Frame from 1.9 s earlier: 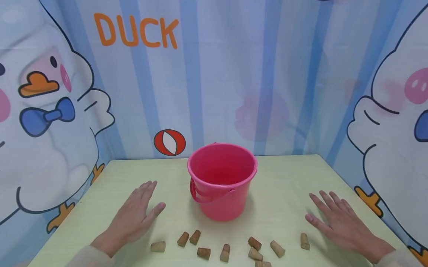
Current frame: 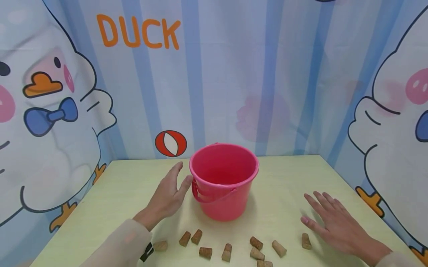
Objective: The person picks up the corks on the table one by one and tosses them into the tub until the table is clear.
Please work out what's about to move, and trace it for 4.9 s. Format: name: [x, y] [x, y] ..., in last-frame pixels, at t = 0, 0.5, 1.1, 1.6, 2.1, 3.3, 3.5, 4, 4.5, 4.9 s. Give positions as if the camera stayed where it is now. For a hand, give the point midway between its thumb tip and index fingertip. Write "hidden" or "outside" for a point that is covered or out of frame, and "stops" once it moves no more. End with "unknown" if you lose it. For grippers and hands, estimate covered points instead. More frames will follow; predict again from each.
light tan cork: [306, 241] [306, 241] [306, 241] [306, 241] [306, 241] [305, 240] [305, 240] [303, 238] [297, 231] [289, 221]
left hand: [191, 167] [196, 161] [203, 161] stops

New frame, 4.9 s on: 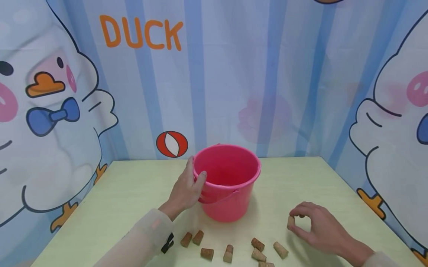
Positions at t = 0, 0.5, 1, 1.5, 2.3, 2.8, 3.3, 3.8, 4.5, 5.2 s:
light tan cork: [291, 222] [283, 212] [277, 199] [271, 185] [259, 170] [250, 167] [244, 168] hidden hidden hidden
right hand: [282, 215] [275, 205] [269, 194] [264, 182] [254, 166] [246, 165] [241, 166] [245, 162] [253, 164] [260, 174]

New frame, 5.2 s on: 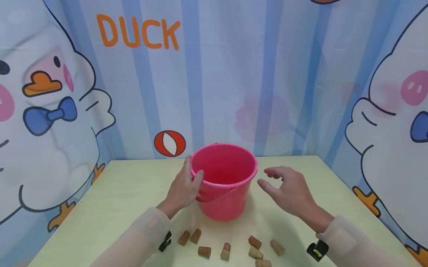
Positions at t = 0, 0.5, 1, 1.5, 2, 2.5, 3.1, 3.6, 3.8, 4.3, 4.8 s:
right hand: [257, 173] [260, 182] [261, 189] [264, 199] [265, 208] [266, 216] [268, 226] [269, 232] [270, 234] [270, 235] [270, 237]

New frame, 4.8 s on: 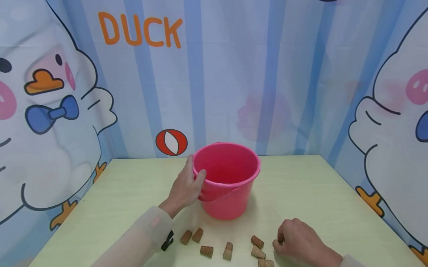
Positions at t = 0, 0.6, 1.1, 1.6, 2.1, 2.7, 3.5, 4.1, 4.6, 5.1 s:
light tan cork: [279, 247] [277, 237] [274, 223] [273, 212] [270, 201] [267, 190] [263, 175] [256, 167] [248, 165] [243, 166]
right hand: [273, 237] [271, 228] [267, 216] [265, 206] [262, 195] [260, 185] [256, 171] [250, 164] [243, 164] [238, 165]

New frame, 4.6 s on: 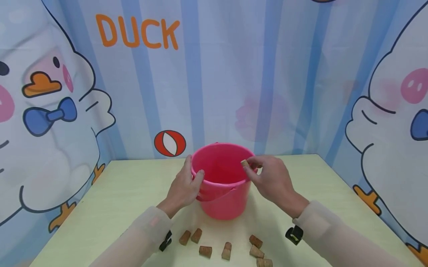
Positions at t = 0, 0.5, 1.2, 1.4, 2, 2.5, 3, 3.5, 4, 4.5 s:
right hand: [241, 164] [236, 165] [238, 163] [240, 162] [245, 168] [247, 174] [251, 183] [251, 192] [250, 200] [251, 211]

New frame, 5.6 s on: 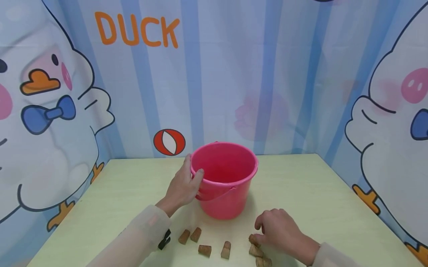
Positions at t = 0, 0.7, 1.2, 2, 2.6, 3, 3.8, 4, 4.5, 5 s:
dark brown cork: [255, 240] [255, 240] [254, 240] [253, 226] [255, 212] [256, 201] [254, 186] [252, 183] [247, 172] [243, 166]
right hand: [250, 227] [250, 232] [251, 234] [247, 221] [248, 206] [250, 197] [250, 182] [248, 178] [242, 170] [238, 166]

